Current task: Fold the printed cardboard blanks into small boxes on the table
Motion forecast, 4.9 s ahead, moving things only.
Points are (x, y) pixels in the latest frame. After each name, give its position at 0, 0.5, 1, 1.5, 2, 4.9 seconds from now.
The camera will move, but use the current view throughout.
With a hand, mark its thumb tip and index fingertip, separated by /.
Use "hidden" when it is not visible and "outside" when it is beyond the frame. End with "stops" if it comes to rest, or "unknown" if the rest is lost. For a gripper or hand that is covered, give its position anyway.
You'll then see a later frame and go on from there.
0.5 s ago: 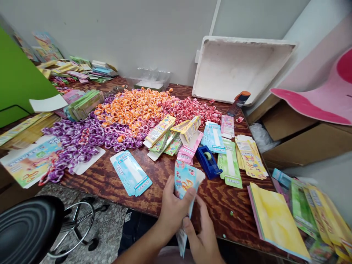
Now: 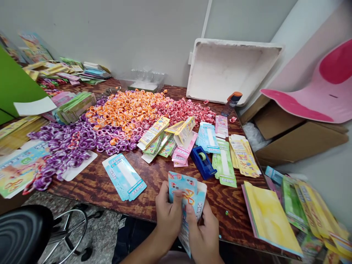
light blue printed cardboard box blank: (186, 205) (177, 187) (173, 187) (183, 239) (188, 252) (183, 248)
left hand: (179, 189)/(181, 194) (169, 188)/(176, 192) (171, 190)/(175, 182) (182, 206)/(188, 220) (187, 226)/(207, 253) (180, 233)/(191, 229)
right hand: (188, 205)/(186, 198) (188, 207)/(182, 207) (183, 223)/(179, 206) (193, 225)/(190, 218) (204, 220)/(198, 196) (192, 253)/(183, 240)

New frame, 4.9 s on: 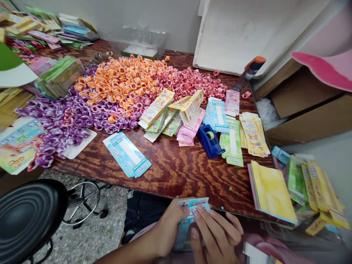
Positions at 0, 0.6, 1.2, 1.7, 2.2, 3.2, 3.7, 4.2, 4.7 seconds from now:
light blue printed cardboard box blank: (190, 220) (194, 211) (155, 194) (184, 99) (167, 105) stops
light blue printed cardboard box blank: (128, 154) (128, 154) (128, 154) (127, 153) (129, 154) (197, 202) (190, 190) (182, 185) (190, 193)
left hand: (188, 210)/(197, 205) (192, 219)/(197, 183) (129, 176)/(140, 171) (141, 165)/(120, 157) (130, 162)/(121, 159) (197, 254)/(210, 198) (203, 202)/(191, 183) (189, 180)/(179, 174) (180, 185)/(185, 189)
right hand: (201, 228)/(192, 217) (200, 223)/(200, 200) (171, 219)/(169, 197) (174, 120)/(178, 117) (136, 166)/(140, 156) (193, 212)/(193, 188) (202, 202)/(198, 182) (184, 212)/(180, 187) (198, 189)/(184, 184)

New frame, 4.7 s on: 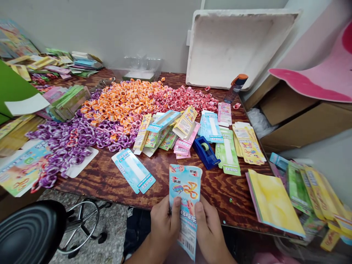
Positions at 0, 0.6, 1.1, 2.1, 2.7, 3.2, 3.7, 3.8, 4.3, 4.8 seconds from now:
light blue printed cardboard box blank: (185, 205) (177, 190) (174, 191) (177, 232) (179, 241) (179, 246) (185, 244) (187, 244) (186, 251) (187, 252)
left hand: (176, 198)/(182, 202) (167, 193)/(172, 197) (160, 193)/(166, 202) (173, 207)/(176, 212) (184, 219)/(203, 245) (191, 229)/(207, 248) (199, 223)/(211, 246) (201, 223)/(211, 240) (194, 225)/(206, 239) (192, 253)/(193, 240)
right hand: (192, 201)/(180, 197) (186, 205)/(180, 203) (184, 214)/(175, 207) (184, 220)/(175, 213) (205, 214)/(196, 194) (189, 219)/(178, 217) (210, 242)/(181, 226) (213, 231)/(185, 222) (212, 217)/(203, 181) (201, 237)/(205, 249)

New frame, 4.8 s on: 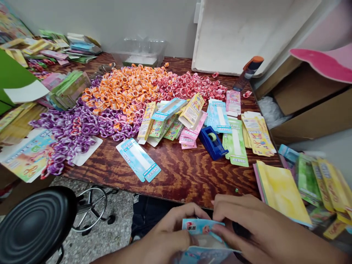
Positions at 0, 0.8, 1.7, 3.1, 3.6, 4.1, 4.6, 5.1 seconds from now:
light blue printed cardboard box blank: (202, 242) (202, 235) (201, 218) hidden (214, 206) (208, 220) (198, 214) (193, 212)
left hand: (204, 242)/(203, 228) (202, 221)/(209, 230) (196, 195)/(215, 205) unknown
right hand: (213, 226)/(217, 238) (209, 230)/(222, 234) (212, 206)/(202, 203) unknown

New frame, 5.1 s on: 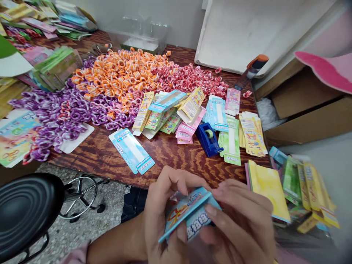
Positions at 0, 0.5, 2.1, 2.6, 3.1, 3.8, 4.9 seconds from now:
light blue printed cardboard box blank: (190, 213) (193, 211) hidden (200, 96) (203, 104) stops
light blue printed cardboard box blank: (131, 151) (131, 151) (131, 151) (122, 152) (116, 153) (144, 186) (183, 180)
left hand: (201, 225)/(187, 201) (196, 228)/(204, 200) (134, 161)/(129, 155) (132, 157)/(119, 155) (122, 152)/(108, 150) (140, 207)/(163, 181) (189, 196)/(176, 170)

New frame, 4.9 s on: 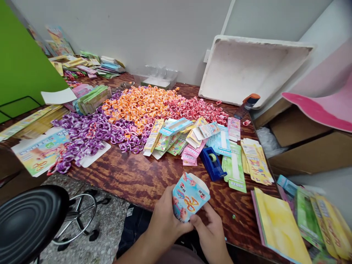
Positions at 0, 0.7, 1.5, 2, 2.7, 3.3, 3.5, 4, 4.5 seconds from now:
light blue printed cardboard box blank: (189, 199) (188, 198) (175, 190) (184, 214) (189, 229) (188, 229) (193, 224) (188, 229) (192, 226)
left hand: (195, 219)/(182, 191) (180, 198)/(182, 203) (171, 189)/(172, 190) (173, 182)/(188, 191) (190, 204)/(196, 214) (193, 213)/(214, 224) (192, 222)/(212, 217) (184, 213)/(207, 221) (188, 223)/(197, 215)
right hand: (190, 213)/(190, 197) (194, 198)/(185, 197) (187, 214)/(180, 218) (190, 238)/(196, 213) (193, 221)/(191, 208) (201, 233)/(191, 234) (202, 232)/(193, 229) (206, 231)/(196, 224) (202, 218)/(191, 218)

